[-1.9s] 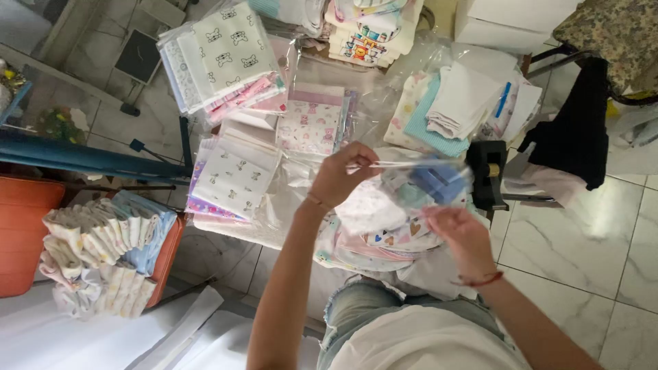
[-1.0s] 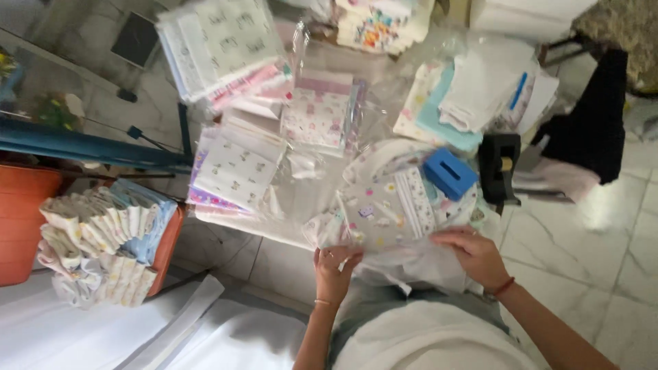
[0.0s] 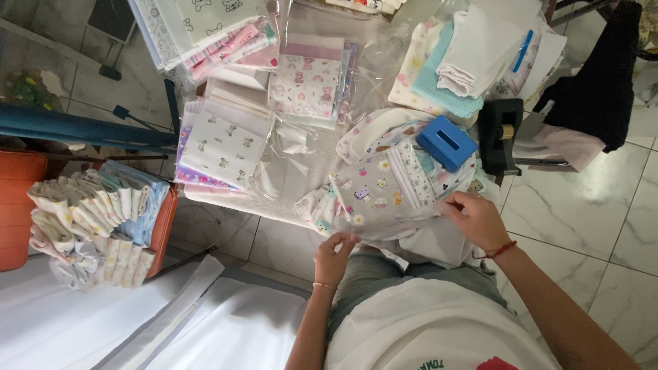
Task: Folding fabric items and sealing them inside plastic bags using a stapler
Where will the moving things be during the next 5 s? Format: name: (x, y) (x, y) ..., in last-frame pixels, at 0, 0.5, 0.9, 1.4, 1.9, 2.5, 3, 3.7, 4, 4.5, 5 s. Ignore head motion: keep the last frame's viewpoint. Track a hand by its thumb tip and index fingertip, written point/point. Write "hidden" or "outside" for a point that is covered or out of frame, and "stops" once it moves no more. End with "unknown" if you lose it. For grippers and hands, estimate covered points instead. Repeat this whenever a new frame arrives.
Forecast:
bagged white floral-print cloths: (385, 190) (386, 188) (388, 186) (389, 179) (389, 180) (380, 183) (377, 198) (380, 182) (380, 184) (418, 224) (422, 226)
left hand: (355, 238)/(358, 240) (385, 220)/(385, 198) (400, 228)/(383, 192) (402, 230)/(385, 191) (404, 229)/(384, 190) (401, 228)/(382, 190) (397, 229)/(379, 191) (387, 237)/(381, 198) (380, 235)/(379, 206) (367, 259)/(359, 259) (384, 187)/(378, 182)
right hand: (443, 206)/(443, 210) (433, 195)/(438, 207) (435, 197)/(442, 200) (516, 163)/(515, 163) (515, 178)/(516, 190) (432, 179)/(417, 176) (382, 188)/(373, 183) (420, 197)/(443, 188) (434, 215)/(441, 208) (488, 238)/(497, 246) (461, 193)/(464, 183)

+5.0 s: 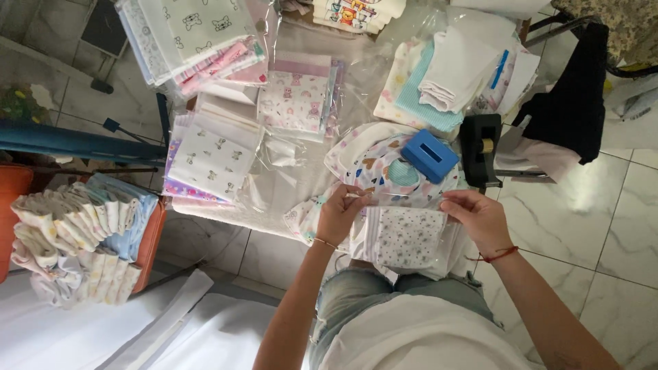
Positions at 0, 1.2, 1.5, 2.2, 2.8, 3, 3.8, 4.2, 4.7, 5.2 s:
bagged white floral-print cloths: (405, 236) (403, 230) (401, 232) (400, 233) (397, 233) (396, 234) (399, 234) (389, 236) (345, 175) outside
blue stapler-like punch: (430, 156) (427, 154) (433, 175) (417, 186) (411, 189) (412, 190) (421, 158) (427, 154) stops
left hand: (368, 199)/(362, 194) (399, 191)/(393, 185) (401, 193)/(394, 188) (393, 192)/(390, 185) (388, 193)/(380, 183) (388, 194)/(377, 184) (395, 193)/(392, 185) (391, 207)/(390, 200) (316, 165)/(307, 154) (267, 220)/(255, 207)
right hand: (442, 204)/(445, 194) (425, 157)/(438, 152) (426, 193)/(417, 154) (414, 196)/(398, 168) (406, 194)/(399, 170) (407, 196)/(398, 175) (423, 151)/(430, 137) (419, 199)/(408, 174) (372, 188)/(411, 197) outside

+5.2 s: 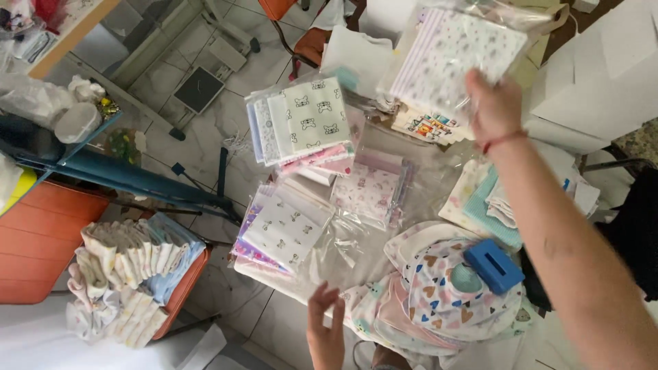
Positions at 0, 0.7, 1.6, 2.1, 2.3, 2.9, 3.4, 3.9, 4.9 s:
bagged white floral-print cloths: (458, 57) (449, 79) (449, 79) (449, 79) (449, 79) (449, 79) (449, 79) hidden hidden
bagged light blue cloths: hidden hidden (410, 213) (405, 215) (414, 233) (456, 313) (453, 294) (436, 303) (428, 275)
bagged pink bear-print cloths: (368, 188) (368, 188) (379, 213) (364, 201) (358, 188) (370, 199) stops
left hand: (340, 302)/(328, 285) (382, 218)/(391, 205) (431, 251)/(426, 252) (397, 247)/(396, 231) (385, 225)/(383, 207) (436, 309)/(425, 306) (408, 348)/(431, 352) (415, 369)/(421, 363) (394, 315)/(391, 321)
right hand: (469, 68)/(474, 67) (472, 225)/(470, 222) (423, 239)/(425, 241) (425, 237)/(429, 240) (448, 249)/(453, 248) (498, 297)/(490, 306) (510, 347)/(506, 352) (506, 357)/(496, 355) (483, 301)/(484, 306)

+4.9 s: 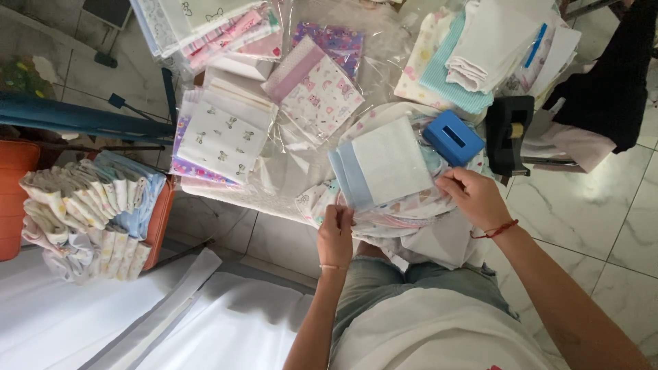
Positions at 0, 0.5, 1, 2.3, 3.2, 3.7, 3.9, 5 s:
bagged light blue cloths: (381, 164) (382, 169) (383, 168) (386, 164) (381, 171) (382, 168) (377, 159) (405, 214)
left hand: (350, 210)/(348, 216) (349, 205)/(339, 206) (366, 208)/(367, 193) (392, 202)/(400, 184) (389, 199)/(394, 181) (389, 200)/(394, 183) (402, 217)/(388, 200) (389, 178)/(394, 171)
right hand: (439, 180)/(441, 185) (428, 175)/(438, 178) (431, 176)/(438, 184) (510, 185)/(511, 193) (390, 182)/(374, 165) (392, 143)/(391, 124) (418, 211)/(407, 194) (456, 173)/(454, 173)

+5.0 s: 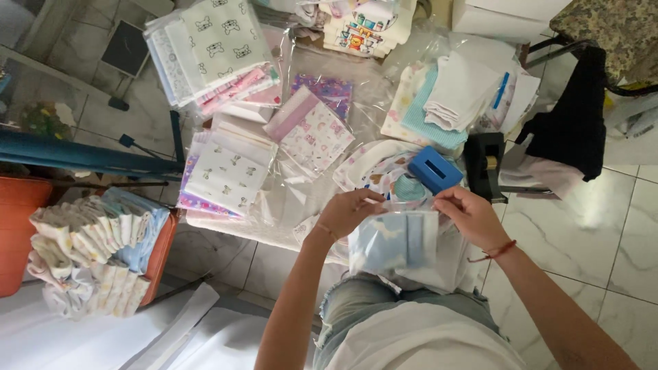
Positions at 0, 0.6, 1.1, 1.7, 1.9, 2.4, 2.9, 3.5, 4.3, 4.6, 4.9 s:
bagged light blue cloths: (394, 241) (392, 236) (397, 235) (392, 238) (393, 241) (397, 240) (397, 232) outside stops
bagged pink bear-print cloths: (309, 132) (309, 132) (309, 132) (309, 132) (309, 132) (309, 132) (309, 132) (309, 132) (309, 132) (313, 127) (323, 125)
blue stapler-like punch: (435, 171) (441, 174) (424, 187) (431, 196) (433, 202) (441, 173) (433, 167) stops
left hand: (378, 208)/(383, 201) (385, 199)/(386, 195) (396, 198)/(394, 194) (397, 199)/(396, 196) (398, 201)/(399, 199) (394, 202)/(393, 200) (402, 204)/(400, 200) (315, 221)/(305, 204) (313, 168)/(289, 165) (322, 183)/(304, 173) (325, 193)/(319, 190)
right hand: (438, 202)/(436, 202) (444, 183)/(455, 168) (421, 191)/(409, 167) (424, 203)/(419, 181) (426, 199)/(425, 183) (436, 166)/(442, 150) (412, 221)/(410, 209) outside (356, 116)/(359, 104) (354, 127)/(359, 132) (355, 111)/(361, 112)

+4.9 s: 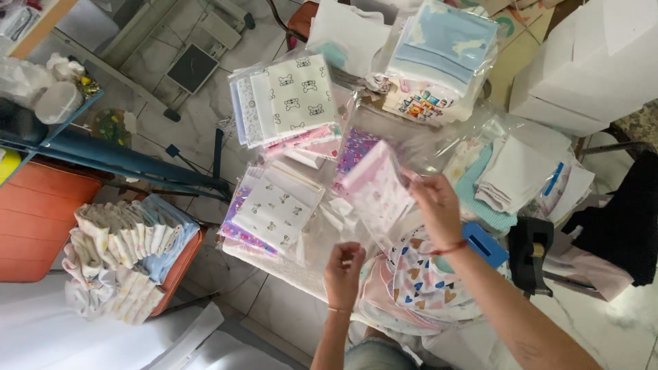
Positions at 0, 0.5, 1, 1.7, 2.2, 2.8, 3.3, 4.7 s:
bagged pink bear-print cloths: (376, 190) (412, 278) (394, 264) (395, 266) (399, 265) (397, 264) (395, 265) (389, 262)
left hand: (363, 251)/(357, 247) (370, 244)/(376, 244) (377, 318)/(379, 320) (364, 303)/(362, 310) (392, 292)/(398, 283) (389, 292)/(397, 283) (387, 291)/(394, 283) (377, 280)/(365, 269)
right hand: (410, 183)/(415, 184) (461, 236)/(457, 222) (457, 306)/(449, 309) (448, 282)/(447, 291) (438, 276)/(451, 290) (436, 251)/(436, 255) (436, 276)/(438, 271) (436, 272)/(443, 269)

